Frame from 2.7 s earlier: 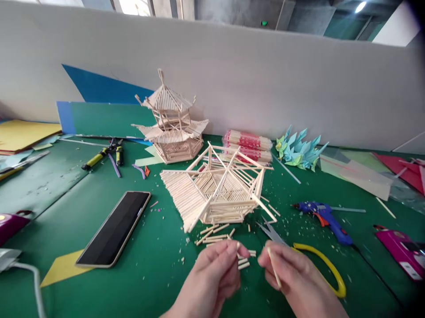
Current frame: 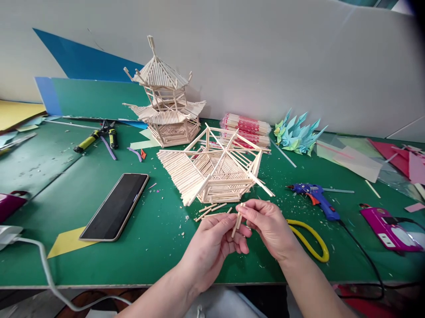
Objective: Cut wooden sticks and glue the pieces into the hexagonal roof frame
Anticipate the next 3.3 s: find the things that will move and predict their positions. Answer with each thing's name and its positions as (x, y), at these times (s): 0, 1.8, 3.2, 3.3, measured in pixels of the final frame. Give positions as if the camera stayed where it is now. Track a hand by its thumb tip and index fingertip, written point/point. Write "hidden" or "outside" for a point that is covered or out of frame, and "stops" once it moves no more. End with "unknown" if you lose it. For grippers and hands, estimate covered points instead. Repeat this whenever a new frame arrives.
wooden stick: (238, 221) hidden (244, 221) (247, 216)
left hand: (239, 215)/(250, 227) (238, 245)/(227, 255) (248, 224)/(251, 239) (248, 225)/(252, 239)
right hand: (239, 207)/(241, 218) (246, 242)/(249, 250) (246, 213)/(244, 223) (241, 216)/(243, 224)

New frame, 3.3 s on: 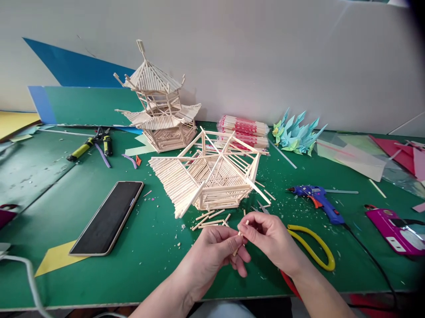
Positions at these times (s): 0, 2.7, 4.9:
red and yellow handled scissors: (292, 231) (267, 265) hidden
wooden stick: (244, 227) (240, 225) (252, 234)
left hand: (246, 237)/(251, 253) (231, 237)/(240, 230) (246, 254)/(251, 236)
right hand: (238, 227)/(241, 235) (266, 261)/(257, 274) unknown

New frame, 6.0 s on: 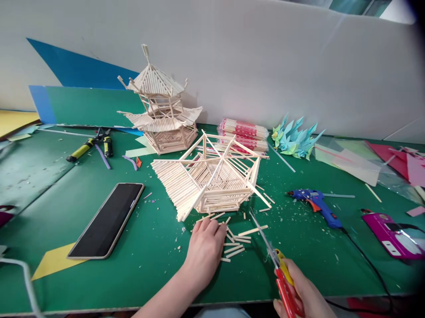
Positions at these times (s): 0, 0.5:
red and yellow handled scissors: (279, 265) (266, 263)
wooden stick: (253, 231) (246, 225)
left hand: (224, 232)/(228, 233) (237, 239)/(243, 228)
right hand: (279, 264)/(276, 280) (255, 297)/(259, 263)

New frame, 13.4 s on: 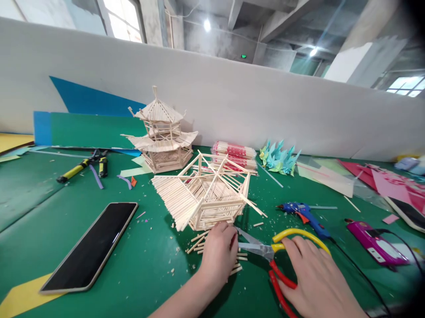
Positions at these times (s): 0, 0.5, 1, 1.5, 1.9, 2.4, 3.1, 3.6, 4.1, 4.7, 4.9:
red and yellow handled scissors: (276, 253) (303, 257) (293, 243) (297, 244) (297, 244) (297, 244) (297, 244) (297, 244) (296, 245) (288, 229) (287, 230)
left hand: (235, 233)/(240, 240) (189, 256)/(198, 244) (199, 244)/(206, 239) (191, 230)/(198, 227) (163, 230)/(165, 234) (177, 230)/(176, 233) (248, 232)/(248, 239) (246, 236)/(250, 236) (243, 242)/(251, 240) (242, 242)/(248, 239) (244, 237)/(249, 239)
right hand: (283, 265)/(282, 243) (305, 270)/(305, 249) (272, 236)/(268, 232) (226, 232)/(218, 230) (226, 238)/(219, 238) (229, 237)/(223, 238) (281, 201)/(277, 208) (297, 218)/(294, 214) (311, 265)/(312, 251) (299, 245)/(305, 240) (286, 233)/(284, 227)

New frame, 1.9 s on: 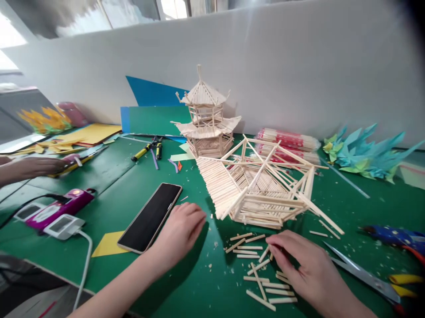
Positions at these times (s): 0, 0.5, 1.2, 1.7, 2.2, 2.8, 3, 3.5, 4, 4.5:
red and yellow handled scissors: (393, 292) (393, 292) (393, 292) (393, 292) (400, 297) (383, 266) (391, 273) (389, 269) stops
left hand: (203, 217)/(204, 222) (216, 220)/(215, 222) (313, 253)/(310, 261) (310, 259)/(317, 261) (305, 266)/(317, 266) (302, 264)/(310, 262) (308, 261)/(316, 265) (260, 238)/(267, 242) (267, 252)/(263, 258) (271, 257)/(266, 260)
right hand: (275, 249)/(266, 247) (280, 249)/(271, 247) (405, 228)/(392, 238) outside/(423, 254) outside (415, 304)/outside (393, 280)/(385, 265) (285, 247)/(271, 242) (289, 253)/(280, 250) (280, 251)/(278, 256)

